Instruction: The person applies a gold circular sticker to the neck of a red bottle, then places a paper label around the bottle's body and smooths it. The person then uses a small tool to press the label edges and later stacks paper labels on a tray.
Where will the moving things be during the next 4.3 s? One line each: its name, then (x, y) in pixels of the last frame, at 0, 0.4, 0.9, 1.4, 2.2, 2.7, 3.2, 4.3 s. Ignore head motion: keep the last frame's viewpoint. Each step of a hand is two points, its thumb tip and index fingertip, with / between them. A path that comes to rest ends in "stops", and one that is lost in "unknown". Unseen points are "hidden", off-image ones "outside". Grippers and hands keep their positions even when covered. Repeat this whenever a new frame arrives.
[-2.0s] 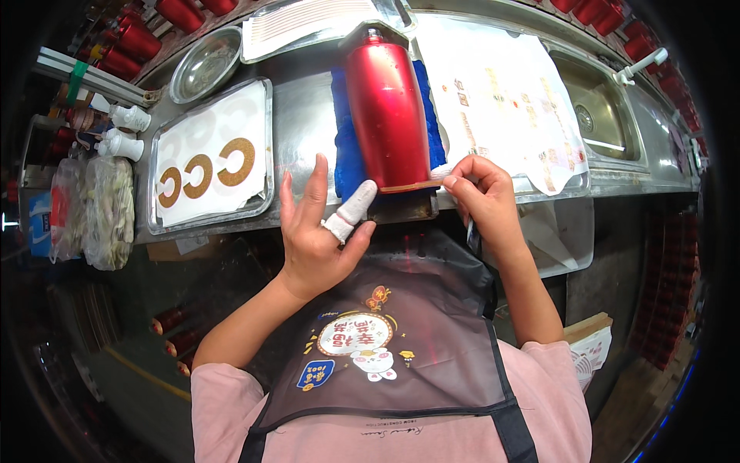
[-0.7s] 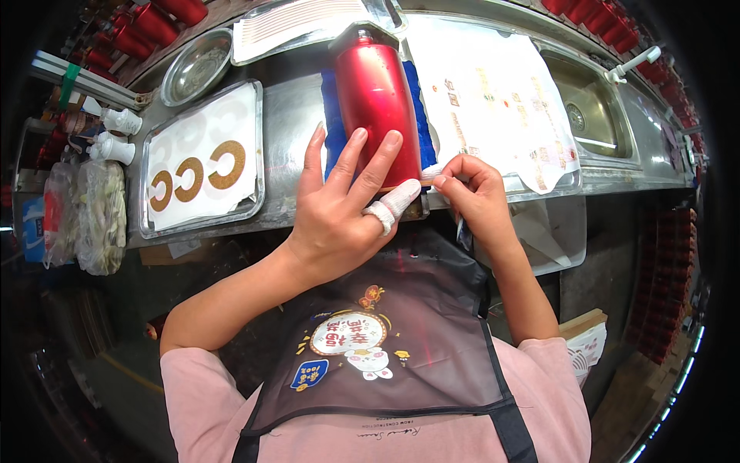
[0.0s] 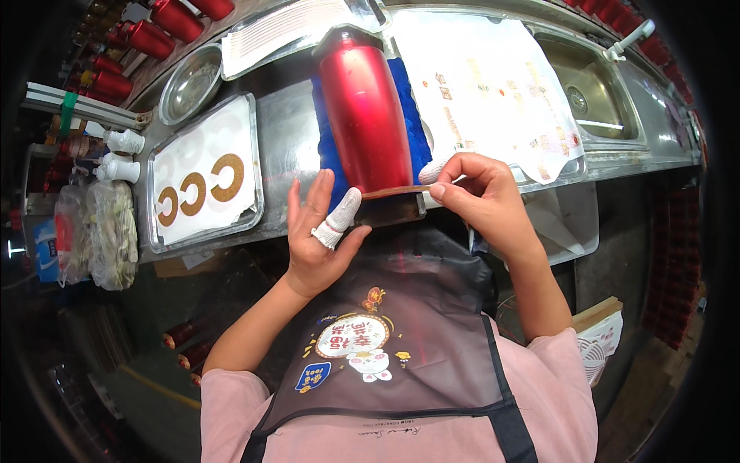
small blue scraper: (474, 240) (473, 234) (472, 231) (459, 231) (471, 235) (460, 232) (473, 236) (472, 235)
left hand: (362, 227)/(359, 190) (359, 227)/(362, 194) (361, 220)/(378, 192) (389, 189)/(397, 150) (356, 223)/(367, 195) (386, 196)/(395, 157) (355, 222)/(359, 195) (355, 217)/(371, 195)

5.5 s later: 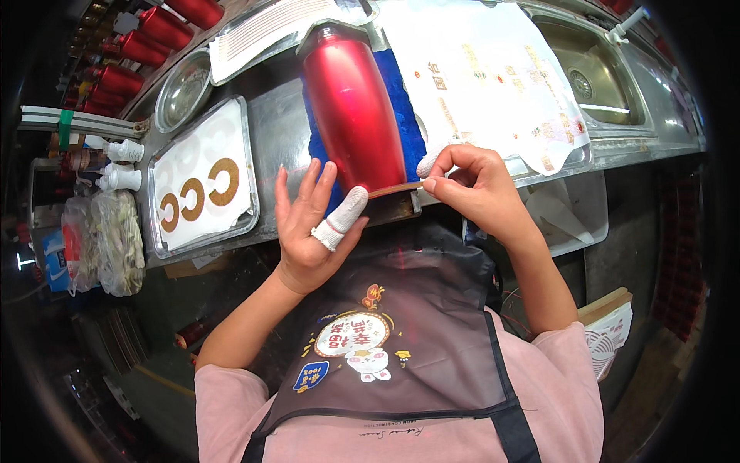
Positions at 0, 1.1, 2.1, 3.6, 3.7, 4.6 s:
thin gold decal strip: (393, 190) (386, 193) (379, 193) (381, 192) (381, 192) (374, 194)
small blue scraper: (471, 231) (470, 240) (456, 236) (457, 232) (457, 232) (438, 243)
left hand: (355, 220)/(363, 193) (356, 226)/(351, 193) (368, 199)/(348, 151) (351, 222)/(350, 193) (351, 221)/(352, 193) (357, 218)/(338, 177)
right hand: (427, 183)/(434, 185) (427, 189)/(436, 190) (413, 189)/(421, 190) (414, 185)/(419, 187) (414, 185)/(419, 187) (400, 186)/(411, 179)

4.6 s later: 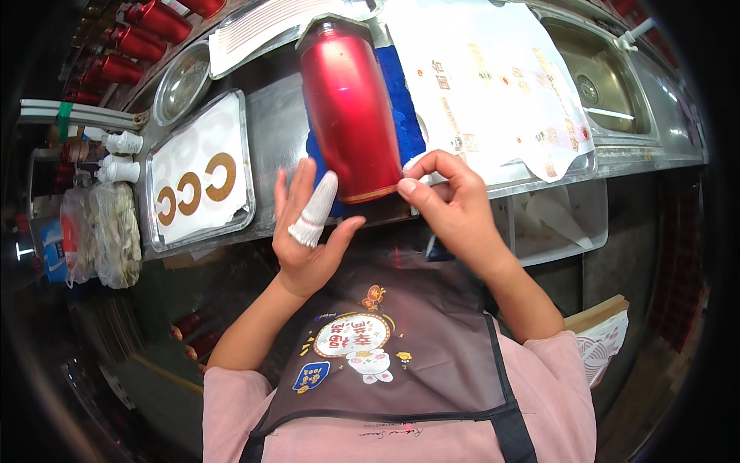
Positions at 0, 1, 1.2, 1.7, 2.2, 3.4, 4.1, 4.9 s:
thin gold decal strip: (372, 194) (370, 195) (370, 195) (359, 197) (348, 198) (364, 195) (366, 200) (369, 207)
small blue scraper: (436, 247) (418, 243) (410, 258) (405, 253) (399, 248) (414, 273) (523, 162) (574, 95)
left hand: (355, 218)/(336, 176) (368, 192)/(376, 159) (367, 194)/(336, 141) (348, 222)/(348, 190) (356, 212)/(374, 185) (361, 191)/(326, 142) (367, 197)/(322, 141) (379, 202)/(327, 135)
right hand: (399, 187)/(410, 181) (400, 184)/(402, 166) (401, 198)/(399, 174) (366, 193)/(389, 157) (393, 186)/(389, 161) (411, 227)/(401, 199) (398, 214)/(385, 193) (557, 60)/(560, 61)

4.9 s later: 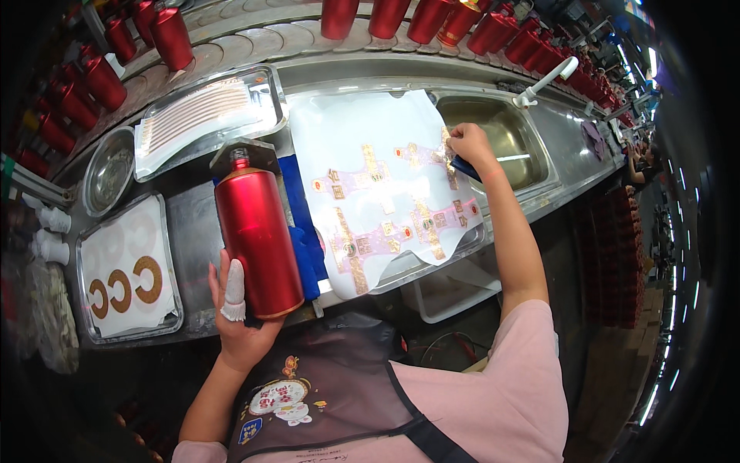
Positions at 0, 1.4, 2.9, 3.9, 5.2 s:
gold-lettered label decal: (437, 156) (489, 145) (265, 240) stops
small blue scraper: (466, 168) (513, 175) (344, 333) hidden hidden
left hand: (287, 306)/(238, 258) (290, 302)/(253, 256) (232, 288)/(215, 253) (271, 292)/(215, 222) (277, 293)/(254, 234)
right hand: (449, 139)/(453, 138) (496, 133)/(495, 136) (317, 273)/(325, 280) (287, 284)/(268, 236) (285, 284)/(269, 219)

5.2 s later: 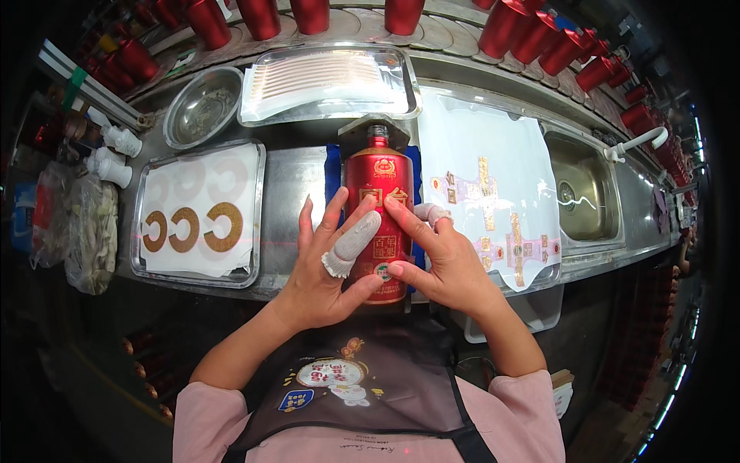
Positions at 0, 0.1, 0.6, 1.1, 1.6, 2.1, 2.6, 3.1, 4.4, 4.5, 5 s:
small blue scraper: hidden hidden hidden (450, 269) (451, 278) (448, 289) (445, 301) (445, 286) hidden hidden hidden
left hand: (381, 280)/(381, 217) (381, 283)/(380, 217) (363, 279)/(329, 194) (365, 283)/(328, 190) (383, 285)/(354, 198) (376, 282)/(348, 198) (358, 275)/(344, 204) (370, 280)/(363, 217) (376, 276)/(369, 211) stops
right hand: (390, 273)/(391, 204) (391, 276)/(391, 206) (410, 268)/(417, 186) (407, 263)/(412, 170) (408, 269)/(424, 168) (395, 286)/(414, 187) (401, 281)/(410, 197) (404, 272)/(412, 183) (389, 271)/(397, 191) (387, 274)/(395, 194) (388, 266)/(398, 180)

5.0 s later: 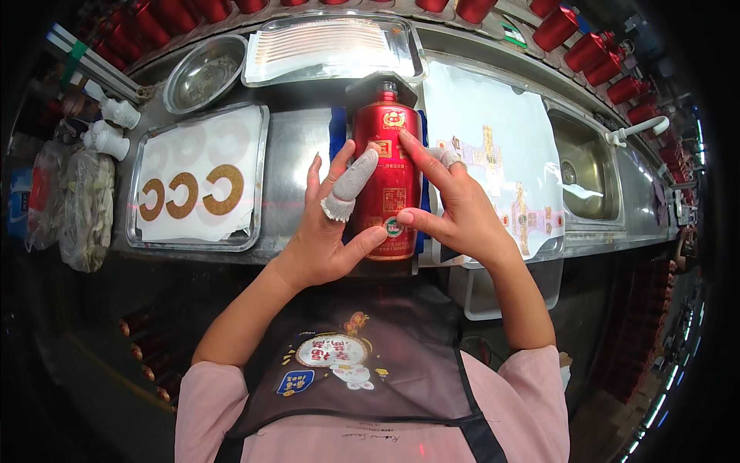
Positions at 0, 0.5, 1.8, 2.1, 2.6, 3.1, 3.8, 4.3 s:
small blue scraper: hidden (456, 263) (461, 258) hidden hidden hidden (478, 184) (398, 164)
left hand: (384, 234)/(377, 161) (370, 227)/(349, 146) (369, 226)/(342, 139) (379, 232)/(362, 150) (377, 234)/(364, 157) (383, 236)/(372, 162) (388, 244)/(335, 154) (393, 243)/(334, 155)
right hand: (396, 223)/(407, 136) (409, 227)/(413, 154) (414, 222)/(419, 150) (405, 231)/(406, 161) (404, 232)/(408, 154) (398, 233)/(403, 151) (484, 184)/(491, 163) (391, 148)/(381, 125)

